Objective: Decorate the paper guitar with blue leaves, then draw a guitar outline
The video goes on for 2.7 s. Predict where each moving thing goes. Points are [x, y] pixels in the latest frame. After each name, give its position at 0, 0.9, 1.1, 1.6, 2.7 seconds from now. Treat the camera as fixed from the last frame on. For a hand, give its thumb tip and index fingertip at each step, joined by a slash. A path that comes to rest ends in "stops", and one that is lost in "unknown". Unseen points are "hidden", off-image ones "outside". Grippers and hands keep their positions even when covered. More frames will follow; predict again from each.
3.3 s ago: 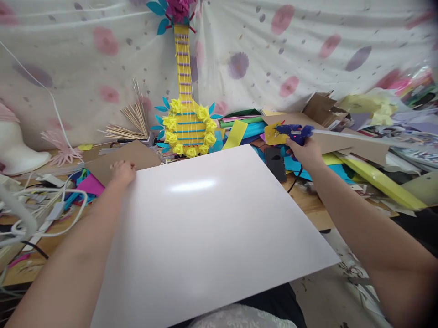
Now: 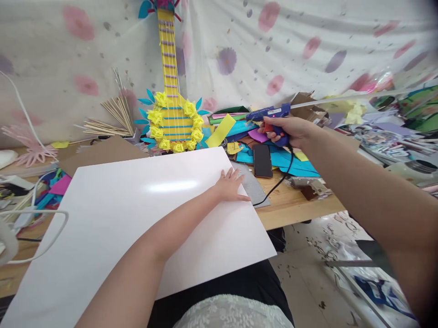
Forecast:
large white paper sheet: [144, 228] [136, 224] [136, 226] [135, 223] [153, 235]
blue hot glue gun: [272, 118] [296, 140] [284, 126] [285, 131] [194, 137]
left hand: [252, 202]/[245, 176] [244, 180]/[243, 169] [257, 219]/[263, 193] [249, 214]/[258, 188] [209, 152]/[209, 145]
right hand: [262, 118]/[262, 127] [286, 142]/[286, 148] [274, 129]/[274, 132] [274, 137]/[277, 139] [193, 148]/[194, 138]

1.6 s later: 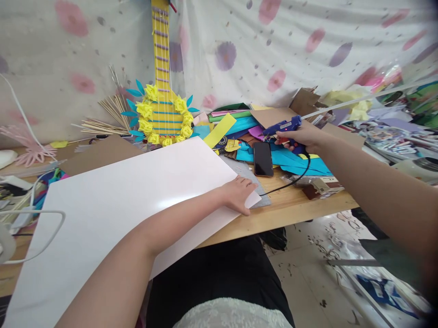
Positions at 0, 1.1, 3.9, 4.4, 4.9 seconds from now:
large white paper sheet: [133, 223] [151, 236] [185, 211] [177, 212] [177, 212]
blue hot glue gun: [286, 128] [192, 136] hidden hidden hidden
brown cardboard piece with curved edge: [103, 152] [103, 152] [103, 152] [103, 152] [104, 132]
left hand: [249, 214]/[258, 187] [207, 151]/[208, 144] unknown
right hand: [275, 135]/[278, 137] [191, 146]/[192, 137] [196, 155]/[196, 154] [164, 171]/[166, 162] [153, 143]/[162, 139]

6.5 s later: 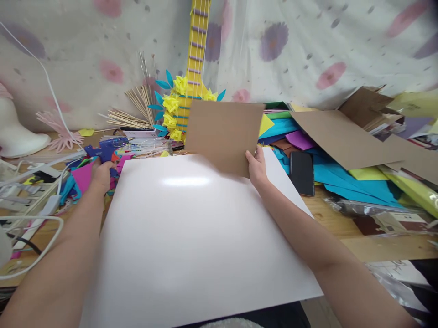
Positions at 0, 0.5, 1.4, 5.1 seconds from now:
blue hot glue gun: [106, 150] [126, 144] [138, 149] [122, 152]
brown cardboard piece with curved edge: [224, 136] [191, 187] stops
left hand: [116, 165]/[111, 160] [135, 159]/[131, 154] [145, 162]/[141, 158] [126, 159]/[116, 156]
right hand: [244, 151]/[244, 145] [233, 161]/[236, 159] [263, 146]/[259, 146] [238, 172]/[233, 169]

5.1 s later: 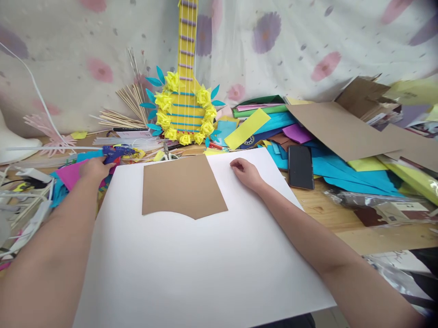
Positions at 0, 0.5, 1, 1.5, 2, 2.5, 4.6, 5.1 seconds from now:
large white paper sheet: [198, 235] [198, 235] [198, 235] [198, 235] [198, 235] [198, 235] [208, 211] [206, 215]
brown cardboard piece with curved edge: [183, 187] [183, 187] [183, 187] [196, 195] [192, 195] [192, 195] [192, 195] [191, 174]
metal ruler: hidden hidden hidden hidden hidden hidden [179, 137] [223, 159]
left hand: [120, 161]/[109, 158] [118, 163]/[106, 156] [142, 169]/[131, 164] [187, 176]/[182, 167] [175, 159]/[162, 150] [164, 140]/[148, 132] [209, 159]/[219, 154] [227, 188]/[233, 179]
right hand: [236, 168]/[230, 166] [236, 168]/[231, 166] [236, 168]/[231, 165] [223, 165]/[225, 156] [195, 161]/[196, 158] [198, 159]/[199, 158] [207, 130]/[196, 144] [225, 163]/[222, 162]

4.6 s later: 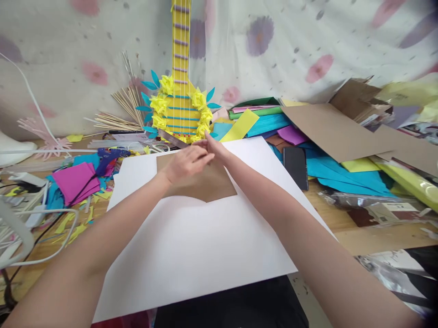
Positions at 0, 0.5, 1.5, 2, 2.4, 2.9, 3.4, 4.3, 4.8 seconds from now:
large white paper sheet: [202, 214] [201, 217] [192, 224] [178, 231] [176, 232] [172, 234] stops
brown cardboard piece with curved edge: [198, 180] [189, 179] [155, 185] [143, 190] [135, 194] stops
metal ruler: [174, 140] [218, 161] [224, 170] [226, 173] [223, 175] [221, 175] [219, 177] stops
left hand: [203, 161]/[214, 157] [222, 190]/[228, 181] [217, 181]/[212, 168] [206, 186]/[203, 172] unknown
right hand: [202, 133]/[192, 146] [221, 165]/[218, 164] [223, 171]/[224, 165] [222, 172]/[227, 168] [218, 173]/[222, 169] [217, 173]/[219, 170] [220, 174]/[216, 169] [230, 170]/[230, 160] [220, 146]/[219, 146]

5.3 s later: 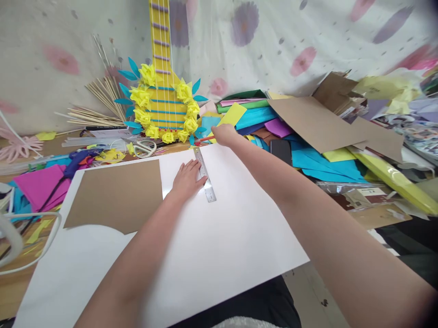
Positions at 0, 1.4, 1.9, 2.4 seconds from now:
orange pen: [207, 138] [231, 150] [240, 145] [244, 142]
left hand: [205, 176]/[202, 164] [196, 156]/[191, 150] [206, 169]/[201, 153] [209, 176]/[202, 159]
right hand: [220, 136]/[216, 134] [238, 141]/[230, 147] [247, 138]/[240, 143] [254, 140]/[247, 139]

